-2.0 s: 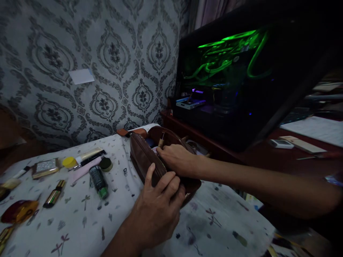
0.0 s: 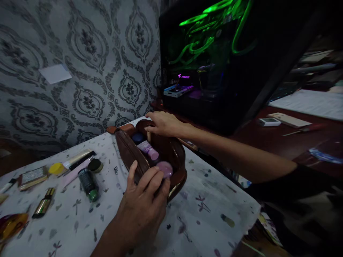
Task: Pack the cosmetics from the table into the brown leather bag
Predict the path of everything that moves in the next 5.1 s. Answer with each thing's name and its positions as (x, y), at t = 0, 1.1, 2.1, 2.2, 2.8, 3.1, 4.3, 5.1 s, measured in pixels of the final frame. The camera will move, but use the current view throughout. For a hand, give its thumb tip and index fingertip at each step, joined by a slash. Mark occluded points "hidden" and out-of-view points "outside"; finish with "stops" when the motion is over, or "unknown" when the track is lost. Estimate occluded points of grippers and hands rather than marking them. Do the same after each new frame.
brown leather bag: (151, 157) (157, 161) (153, 162) (153, 162) (153, 162) (153, 162) (154, 163) (151, 157)
left hand: (166, 195)/(169, 180) (131, 152)/(134, 147) (127, 160)/(134, 148) (126, 160)/(134, 148) (127, 161)/(134, 148) (127, 161)/(134, 149) (138, 153)/(148, 151) (137, 153)/(148, 153)
right hand: (146, 128)/(146, 120) (170, 124)/(161, 127) unknown

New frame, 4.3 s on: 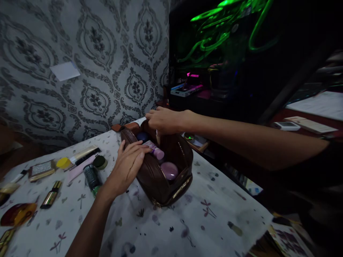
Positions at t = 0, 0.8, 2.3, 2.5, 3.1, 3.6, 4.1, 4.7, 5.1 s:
brown leather bag: (159, 163) (156, 154) stops
square gold-rimmed compact: (42, 170) (42, 170) (42, 170) (42, 170) (42, 170) (47, 169) (52, 168) (48, 169) (48, 169)
left hand: (143, 153)/(153, 151) (142, 152)/(153, 152) (123, 164)/(126, 154) (95, 170)/(96, 161) (68, 187)/(71, 177) (50, 169)/(42, 160) (50, 170)/(44, 169) (10, 188)/(9, 180) (10, 192)/(3, 189)
right hand: (157, 134)/(155, 129) (165, 153)/(172, 152) unknown

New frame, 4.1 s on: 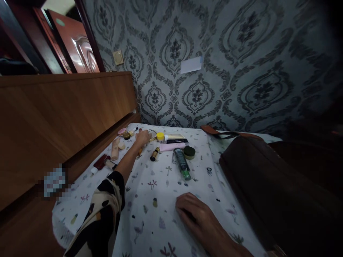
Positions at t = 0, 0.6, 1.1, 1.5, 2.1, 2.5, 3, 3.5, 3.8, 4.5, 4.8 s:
round pink compact: (122, 132) (122, 132) (122, 132) (122, 132) (122, 132) (122, 132) (128, 134) (133, 136) (135, 144) (137, 148) (138, 151)
small dark bottle with gold cap: (155, 154) (155, 154) (155, 154) (155, 154) (155, 154) (155, 154) (155, 154) (155, 154) (155, 154) (155, 154) (164, 154)
left hand: (150, 135)/(147, 132) (132, 133)/(132, 129) (131, 136)/(129, 132) (136, 135)/(135, 132) (143, 142)/(143, 138) (130, 146)/(130, 143) (127, 134)/(124, 131) (132, 134)/(130, 131) (136, 137)/(133, 134) (150, 157)/(149, 151) (163, 156)/(156, 151)
right hand: (179, 205)/(178, 215) (178, 203)/(178, 213) (177, 204)/(178, 213) (177, 204)/(176, 211) (177, 203)/(176, 212) (177, 204)/(176, 213) (177, 204)/(177, 213) (177, 204)/(177, 214) (177, 205)/(176, 214) (178, 207)/(176, 213) (183, 201)/(178, 203)

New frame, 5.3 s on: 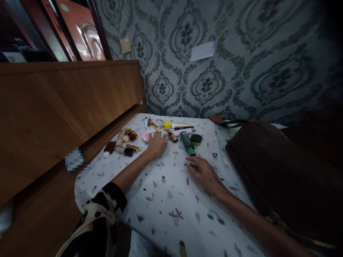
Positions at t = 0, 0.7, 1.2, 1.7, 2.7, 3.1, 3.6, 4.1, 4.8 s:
round pink compact: (146, 137) (146, 137) (146, 137) (146, 137) (146, 137) (155, 146) (170, 161) (184, 173) (182, 173)
dark red tube with white cap: (109, 148) (112, 142) (114, 137) (118, 138) stops
left hand: (165, 141)/(165, 137) (122, 148)/(117, 142) (131, 135)/(130, 131) (162, 136)/(163, 128) (165, 127)/(163, 124) (159, 136)/(156, 133) (169, 142)/(175, 150) (174, 143)/(180, 149) (170, 139)/(179, 148)
right hand: (188, 165)/(185, 160) (188, 169)/(184, 164) (188, 169)/(184, 165) (188, 170)/(184, 165) (189, 170)/(184, 166) (189, 170)/(184, 165) (188, 170)/(183, 165) (195, 158)/(185, 153) (175, 180)/(178, 164)

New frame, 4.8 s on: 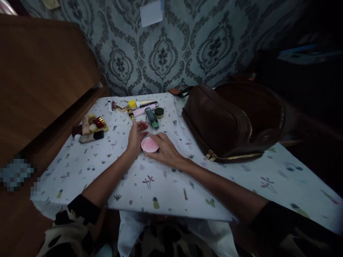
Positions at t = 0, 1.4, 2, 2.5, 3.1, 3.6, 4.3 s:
round pink compact: (150, 145) (169, 141) (164, 137) (160, 134) (162, 136) (162, 137) (161, 142)
left hand: (133, 116)/(144, 123) (174, 150)/(172, 126) (169, 148)/(166, 124) (165, 141)/(159, 126) (169, 147)/(159, 122) (168, 148)/(162, 124) (172, 155)/(167, 129)
right hand: (145, 153)/(146, 138) (174, 124)/(152, 129) (170, 125)/(160, 129) (165, 132)/(161, 127) (167, 128)/(164, 129) (167, 128)/(162, 131) (161, 140)/(160, 141)

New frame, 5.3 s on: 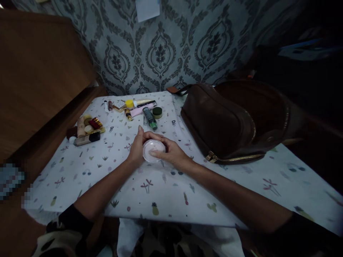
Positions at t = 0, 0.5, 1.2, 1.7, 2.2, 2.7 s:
round pink compact: (154, 151) (154, 147) (173, 145) (184, 145) (189, 137) (188, 133)
left hand: (140, 123)/(159, 141) (142, 126)/(154, 134) (172, 121)/(176, 129) (184, 116)/(184, 125) (189, 107)/(193, 118) (186, 102)/(188, 116)
right hand: (150, 152)/(151, 142) (148, 160)/(152, 133) (165, 154)/(170, 132) (186, 146)/(180, 133) (191, 133)/(187, 134) (189, 134)/(191, 136)

